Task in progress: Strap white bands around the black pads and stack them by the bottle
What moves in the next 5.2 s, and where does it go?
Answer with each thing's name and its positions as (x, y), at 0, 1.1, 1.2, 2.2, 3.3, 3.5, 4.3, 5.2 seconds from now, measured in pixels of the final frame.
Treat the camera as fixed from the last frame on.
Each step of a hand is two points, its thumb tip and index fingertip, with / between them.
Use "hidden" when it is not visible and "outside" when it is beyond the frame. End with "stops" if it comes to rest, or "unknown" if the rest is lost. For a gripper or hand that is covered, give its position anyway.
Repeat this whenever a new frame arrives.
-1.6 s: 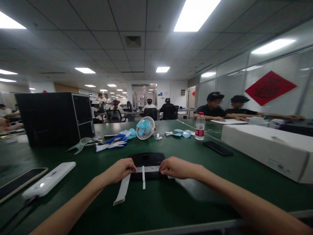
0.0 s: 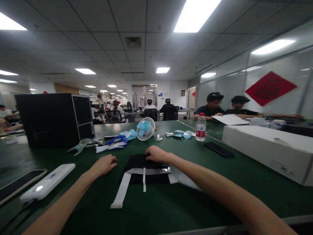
black flat pad: (146, 168) (203, 154) (203, 155) (207, 155) (207, 155) (207, 155) (200, 146) (145, 173)
white band with tabs: (145, 171) (194, 152) (194, 153) (193, 150) (169, 141) (171, 144) stops
left hand: (116, 164)/(116, 163) (117, 166)/(117, 164) (116, 166)/(117, 165) (117, 167)/(117, 164) (117, 167)/(117, 165) (117, 167)/(117, 165) (117, 167)/(117, 164) (133, 165)/(131, 155)
right hand: (147, 157)/(147, 156) (203, 148)/(207, 148) (203, 147)/(207, 148) (202, 154)/(207, 156) (170, 146)/(172, 145) (179, 141)/(181, 141) (204, 137)/(206, 136) (145, 162)/(144, 160)

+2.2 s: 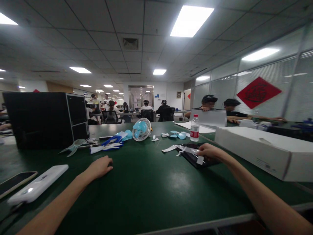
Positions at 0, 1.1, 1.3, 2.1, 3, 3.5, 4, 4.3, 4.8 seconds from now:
black flat pad: (199, 155) (199, 155) (199, 155) (193, 146) (140, 172) stops
white band with tabs: (186, 149) (164, 141) (167, 144) (167, 144) (167, 144) (164, 143) (169, 137) (171, 135) (137, 143)
left hand: (112, 168)/(112, 165) (112, 167)/(112, 165) (113, 167)/(112, 165) (113, 168)/(113, 165) (128, 165)/(127, 156) (128, 169)/(128, 158) (129, 169)/(128, 158) (129, 168)/(128, 158) (119, 143)/(120, 145)
right hand: (195, 154)/(200, 155) (165, 146)/(167, 145) (174, 142)/(176, 142) (197, 137)/(199, 137) (141, 162)/(140, 160) (165, 148)/(167, 144) (172, 141)/(173, 142) (174, 133)/(173, 135) (157, 146)/(158, 151)

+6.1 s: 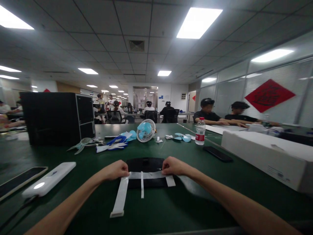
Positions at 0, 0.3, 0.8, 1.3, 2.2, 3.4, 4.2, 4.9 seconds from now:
black flat pad: (146, 172) (146, 172) (146, 172) (146, 172) (146, 172) (146, 172) (150, 167) (202, 158)
white band with tabs: (143, 175) (143, 175) (144, 176) (142, 176) (143, 175) (143, 175) (147, 169) (192, 154)
left hand: (130, 173)/(127, 177) (129, 174)/(127, 176) (131, 176)/(140, 177) (132, 176)/(141, 177) (132, 176)/(141, 177) (128, 169)/(128, 171) (113, 163)/(114, 163) (114, 165)/(114, 164)
right hand: (163, 173)/(164, 173) (164, 175)/(164, 173) (159, 173)/(157, 174) (144, 190)/(139, 181) (147, 199)/(139, 192) (159, 168)/(157, 168) (152, 158)/(151, 156) (202, 152)/(205, 152)

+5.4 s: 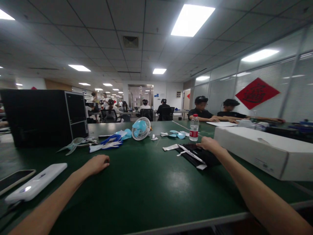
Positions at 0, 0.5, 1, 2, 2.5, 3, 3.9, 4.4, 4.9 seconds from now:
black flat pad: (198, 155) (198, 155) (198, 155) (198, 155) (197, 155) (189, 142) (141, 172) stops
white band with tabs: (189, 153) (187, 150) (184, 147) (166, 142) (167, 143) (167, 143) (167, 143) (166, 140) (161, 136)
left hand: (108, 164)/(109, 163) (109, 164)/(109, 163) (109, 165)/(110, 164) (109, 165)/(110, 163) (110, 165)/(110, 164) (110, 165)/(110, 163) (129, 167)/(128, 158) stops

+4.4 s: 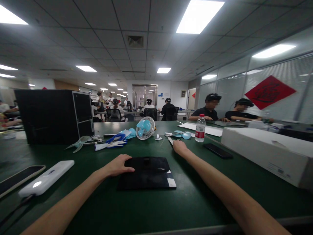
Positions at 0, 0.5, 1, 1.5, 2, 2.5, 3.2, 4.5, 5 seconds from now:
white band with tabs: (171, 141) (166, 136) (158, 130) (146, 137) (142, 144) (146, 172) (146, 175) stops
left hand: (134, 169)/(133, 158) (133, 169)/(133, 158) (133, 170)/(132, 159) (128, 142)/(129, 138) (126, 142)/(127, 144) (133, 172)/(126, 178) (132, 175)/(127, 177) (134, 175)/(145, 176) (134, 175)/(145, 177)

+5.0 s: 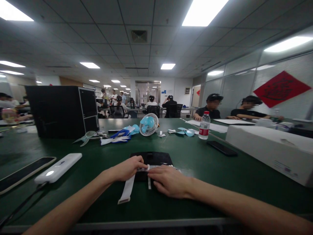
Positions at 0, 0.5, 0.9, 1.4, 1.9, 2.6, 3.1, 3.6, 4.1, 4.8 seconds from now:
black flat pad: (152, 163) (152, 163) (152, 163) (152, 163) (151, 166) (200, 148) (207, 153) stops
white band with tabs: (149, 168) (150, 168) (150, 168) (150, 168) (150, 168) (192, 146) (196, 149) (197, 150) (197, 149) (185, 123)
left hand: (139, 168)/(149, 170) (137, 169)/(145, 173) (136, 170)/(139, 172) (136, 164)/(138, 167) (122, 152)/(123, 153) (124, 154)/(125, 155) (124, 155)/(125, 156) (122, 156)/(123, 156) (121, 158)/(122, 157) (122, 159)/(123, 159)
right hand: (156, 186)/(146, 181) (156, 176)/(156, 177) (169, 169)/(169, 174) (168, 164)/(166, 165) (150, 158)/(149, 155) (200, 142)/(202, 145) (206, 147)/(208, 147) (205, 152)/(216, 159) (207, 158)/(213, 160) (196, 126)/(196, 129)

